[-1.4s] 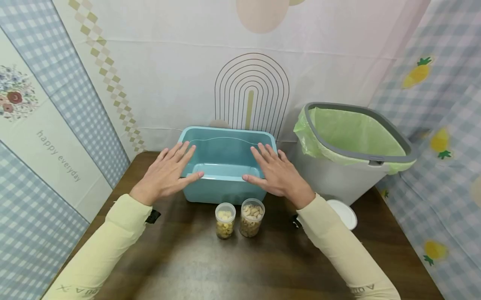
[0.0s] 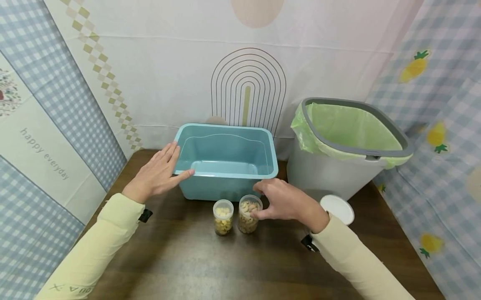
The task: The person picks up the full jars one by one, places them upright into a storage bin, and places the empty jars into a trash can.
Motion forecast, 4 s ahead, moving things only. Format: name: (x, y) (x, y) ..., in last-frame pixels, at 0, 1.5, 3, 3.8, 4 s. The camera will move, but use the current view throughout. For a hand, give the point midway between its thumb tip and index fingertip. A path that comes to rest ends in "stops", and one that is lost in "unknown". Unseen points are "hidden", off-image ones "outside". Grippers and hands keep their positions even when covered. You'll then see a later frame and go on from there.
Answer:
clear jar of beige nuts: (249, 215) (249, 215) (256, 168) (244, 138) (244, 137)
right hand: (254, 203) (254, 209) (263, 158) (250, 128) (250, 126)

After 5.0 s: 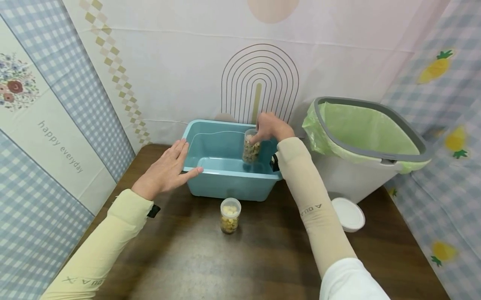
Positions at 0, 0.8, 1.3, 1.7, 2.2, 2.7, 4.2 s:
clear jar of beige nuts: (252, 148) (251, 158) stops
right hand: (256, 139) (255, 149) (256, 149) (258, 141) (257, 139) (252, 151) (235, 209)

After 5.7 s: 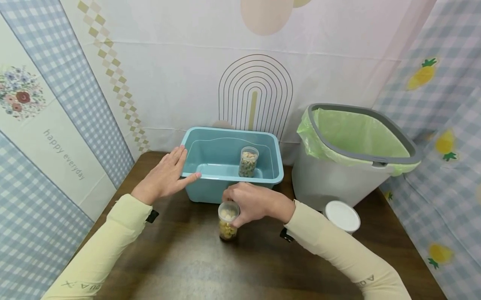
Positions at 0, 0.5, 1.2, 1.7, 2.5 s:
small clear jar of yellow snacks: (228, 221) (234, 212) (241, 190) (245, 165) (234, 149)
right hand: (229, 214) (236, 207) (245, 180) (248, 157) (237, 142)

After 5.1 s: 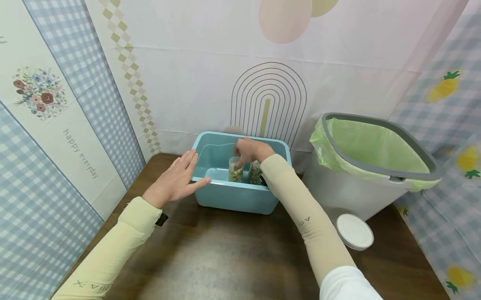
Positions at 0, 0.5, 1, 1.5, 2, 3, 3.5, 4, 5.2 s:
right hand: (239, 164) (242, 154) (244, 142) (260, 143) (300, 138) (394, 143) (410, 147) unknown

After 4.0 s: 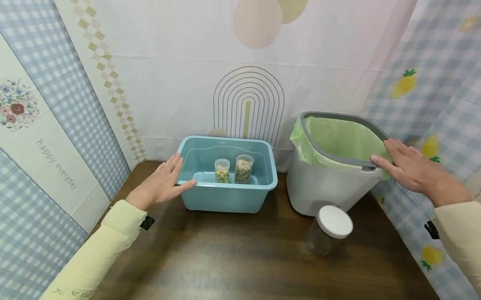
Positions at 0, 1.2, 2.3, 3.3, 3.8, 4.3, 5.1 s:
empty clear jar with white lid: (328, 231) (328, 231) (328, 231) (323, 229) (316, 225) (308, 219) (311, 202)
left hand: (190, 169) (271, 176) (329, 215) (330, 218) (321, 214) (313, 206) (309, 177)

